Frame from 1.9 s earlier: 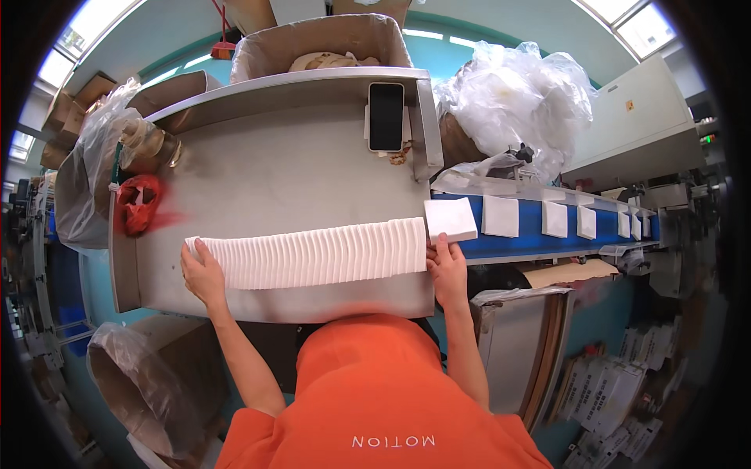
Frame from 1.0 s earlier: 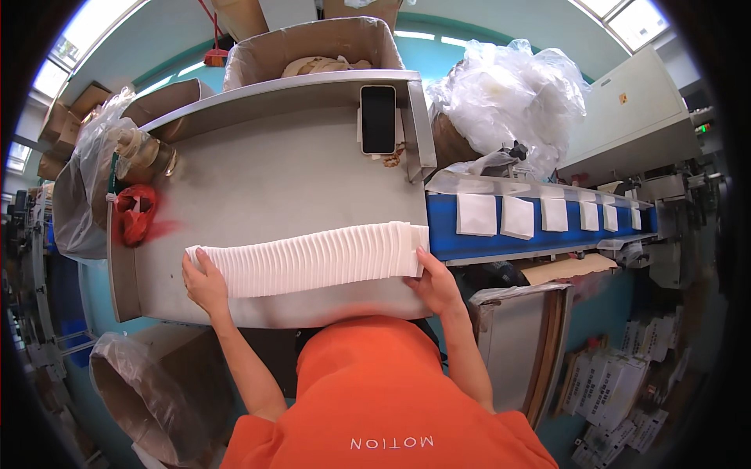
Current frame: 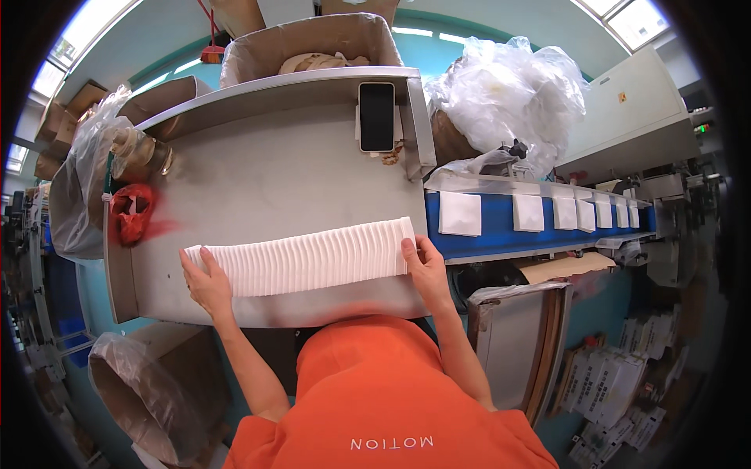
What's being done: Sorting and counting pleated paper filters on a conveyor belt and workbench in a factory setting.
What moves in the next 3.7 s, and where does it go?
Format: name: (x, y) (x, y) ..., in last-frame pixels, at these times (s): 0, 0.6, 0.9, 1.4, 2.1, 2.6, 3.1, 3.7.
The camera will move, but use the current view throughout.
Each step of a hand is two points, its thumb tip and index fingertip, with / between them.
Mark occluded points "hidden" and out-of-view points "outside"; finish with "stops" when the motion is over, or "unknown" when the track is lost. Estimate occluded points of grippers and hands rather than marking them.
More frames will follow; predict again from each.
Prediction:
row of folded white paper filters: (303, 260) (305, 259) (310, 259) (311, 258) (307, 260) (310, 258) (318, 258) (322, 255)
left hand: (202, 251)/(181, 251) (207, 249)/(184, 247) (211, 247)/(189, 243) (215, 245)/(192, 240) (221, 242)/(195, 237) (227, 242)/(202, 234) (231, 242)/(206, 234) (241, 241)/(214, 231)
right hand: (409, 241)/(404, 242) (409, 246)/(403, 244) (426, 238)/(419, 239) (431, 235)/(425, 235) (400, 243)/(396, 240) (400, 243)/(399, 241) (410, 241)/(406, 240) (406, 243)/(405, 241)

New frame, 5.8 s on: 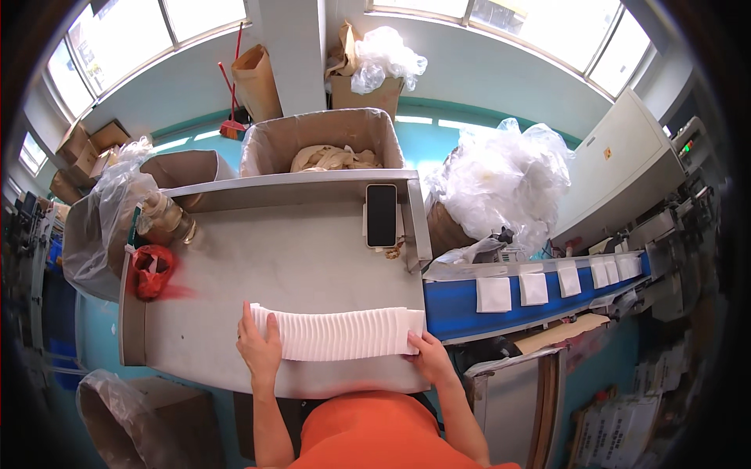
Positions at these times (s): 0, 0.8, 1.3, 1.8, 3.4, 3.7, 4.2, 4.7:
left hand: (270, 318)/(245, 302) (271, 317)/(248, 302) (273, 317)/(247, 302) (281, 319)/(249, 301) (296, 321)/(260, 300) unknown
right hand: (412, 331)/(405, 329) (411, 327)/(420, 315) (416, 331)/(413, 327) (409, 327)/(401, 326) (431, 326)/(424, 324) (406, 325)/(405, 322) (434, 320)/(425, 320) (409, 332)/(404, 327)

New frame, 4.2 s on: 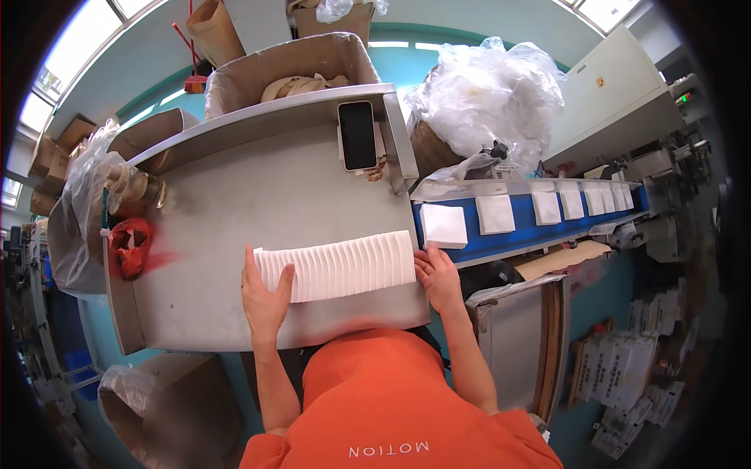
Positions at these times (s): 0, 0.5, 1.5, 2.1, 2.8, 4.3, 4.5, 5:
left hand: (289, 266)/(247, 246) (279, 266)/(242, 246) (285, 261)/(249, 240) (287, 264)/(250, 240) (289, 268)/(251, 246) (315, 268)/(275, 240) (309, 267)/(268, 241) (320, 268)/(273, 241)
right hand: (429, 246)/(419, 246) (403, 261)/(398, 256) (399, 246)/(396, 240) (403, 254)/(401, 249) (412, 252)/(405, 250) (412, 246)/(405, 247) (406, 257)/(396, 255) (403, 252)/(394, 254)

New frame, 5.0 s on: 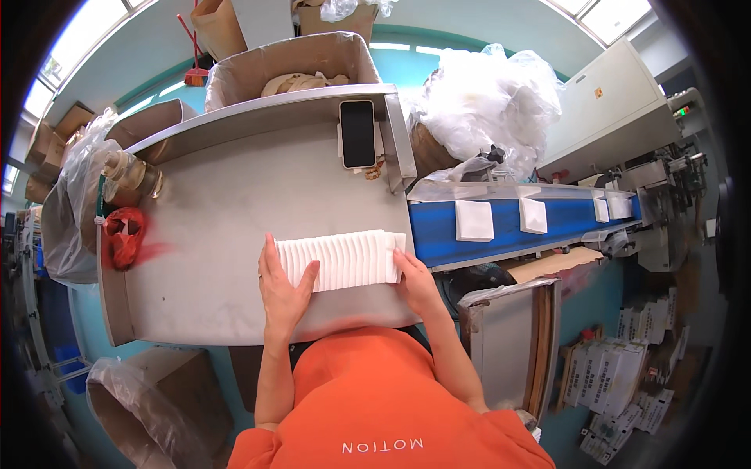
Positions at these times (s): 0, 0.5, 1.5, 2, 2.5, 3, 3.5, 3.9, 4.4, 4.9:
left hand: (314, 264)/(268, 236) (324, 268)/(279, 236) (329, 268)/(279, 237) (341, 272)/(294, 236) (349, 278)/(306, 237) (358, 279)/(316, 238) (371, 283)/(332, 238) (359, 275)/(326, 233) (366, 277)/(332, 236) (371, 282)/(343, 241)
right hand: (397, 252)/(387, 253) (421, 247)/(411, 246) (407, 261)/(401, 260) (401, 259)/(394, 256) (394, 258)/(383, 258) (386, 258)/(381, 255) (379, 257)/(375, 256) (385, 262)/(378, 261) (383, 254)/(371, 253) (379, 257)/(377, 253)

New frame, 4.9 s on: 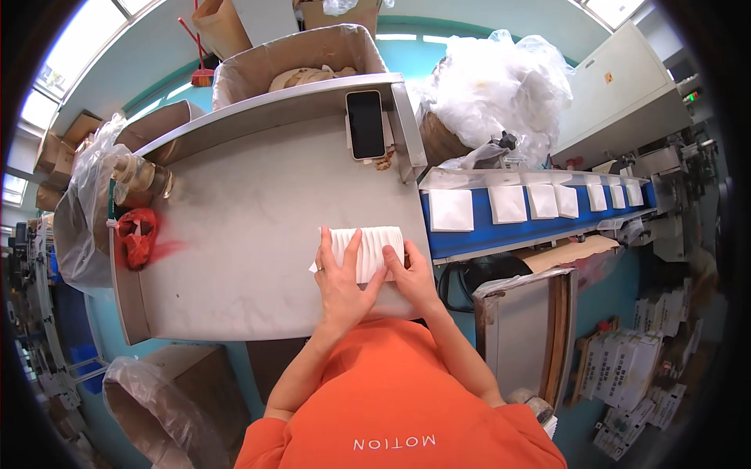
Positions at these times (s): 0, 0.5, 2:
left hand: (383, 273)/(354, 232) (382, 270)/(355, 232) (375, 264)/(339, 226)
right hand: (392, 247)/(390, 244) (410, 242)/(402, 243) (413, 237)/(401, 239)

